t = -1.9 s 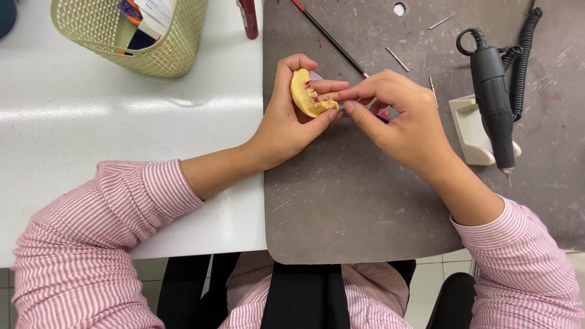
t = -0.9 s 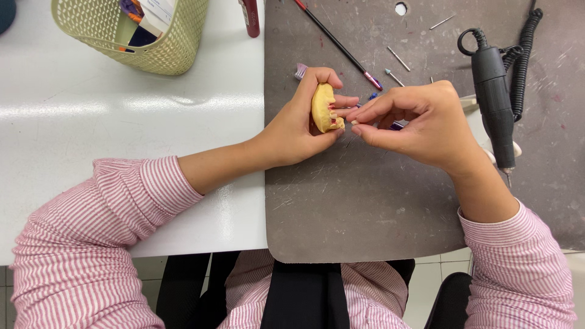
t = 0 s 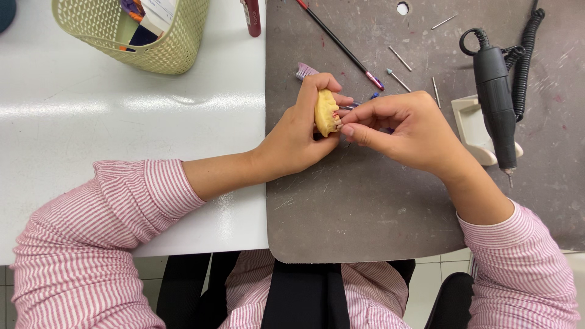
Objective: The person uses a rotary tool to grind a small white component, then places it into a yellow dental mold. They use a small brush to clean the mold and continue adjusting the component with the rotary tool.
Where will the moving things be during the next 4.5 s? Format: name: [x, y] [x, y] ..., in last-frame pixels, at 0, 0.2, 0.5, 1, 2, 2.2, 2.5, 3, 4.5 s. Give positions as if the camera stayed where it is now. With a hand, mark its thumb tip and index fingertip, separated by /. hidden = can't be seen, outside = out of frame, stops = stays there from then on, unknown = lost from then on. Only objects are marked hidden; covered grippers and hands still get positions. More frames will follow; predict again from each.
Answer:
yellow dental mold: [326, 112] [326, 112] [326, 112] [316, 100] [319, 104] [320, 110] [320, 126] [322, 126] [328, 112]
small white dental crown: [339, 126] [340, 125] [337, 123] [330, 107] [325, 116] [322, 121] [320, 135] [321, 135] hidden
left hand: [343, 133]/[337, 87] [341, 131]/[335, 84] [342, 130]/[336, 85] [337, 119]/[323, 77] [327, 125]/[331, 76] [318, 132]/[336, 80] [317, 144]/[345, 102] [312, 145]/[347, 103] [320, 95]/[317, 88]
right hand: [350, 132]/[346, 121] [351, 128]/[345, 119] [346, 129]/[346, 119] [346, 123]/[339, 109] [351, 113]/[344, 100] [345, 122]/[350, 98] [339, 134]/[335, 106] [339, 132]/[337, 108] [337, 111]/[344, 100]

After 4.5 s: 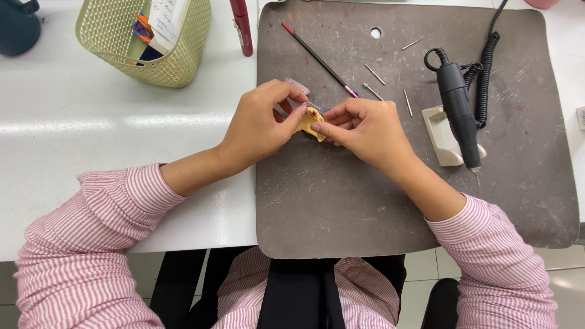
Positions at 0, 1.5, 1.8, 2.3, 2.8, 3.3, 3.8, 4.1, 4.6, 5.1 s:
yellow dental mold: [312, 122] [293, 120] stops
black rotary tool: [458, 111] outside outside outside [554, 118] [449, 262] [422, 273] [416, 277] [423, 276] [421, 272]
small white dental crown: hidden hidden hidden hidden [344, 180] [343, 189] [350, 206] [349, 208] [346, 209] [349, 205]
left hand: [305, 109]/[303, 103] [319, 195]/[321, 190] [320, 193]/[321, 188] [321, 195]/[325, 189] [333, 187]/[343, 179] [340, 194]/[347, 187] [344, 206]/[349, 204] [344, 208]/[347, 206] [341, 209]/[345, 206] [346, 209]/[345, 199]
right hand: [322, 123]/[328, 114] outside outside outside [500, 110]/[502, 100] [394, 220]/[415, 204] [357, 216]/[382, 213] [354, 218]/[378, 216] [354, 220]/[375, 216] [360, 223]/[385, 213]

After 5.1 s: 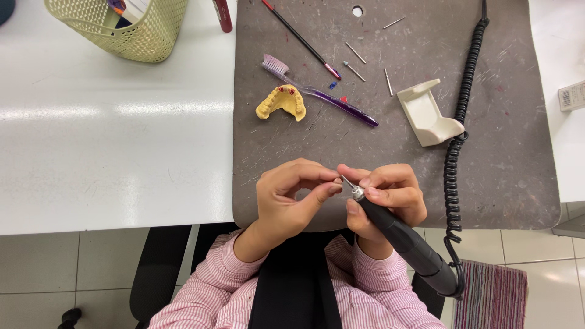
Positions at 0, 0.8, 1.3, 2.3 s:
right hand: [348, 198]/[371, 188] [339, 197]/[362, 192] [338, 196]/[359, 190] [343, 194]/[364, 190]

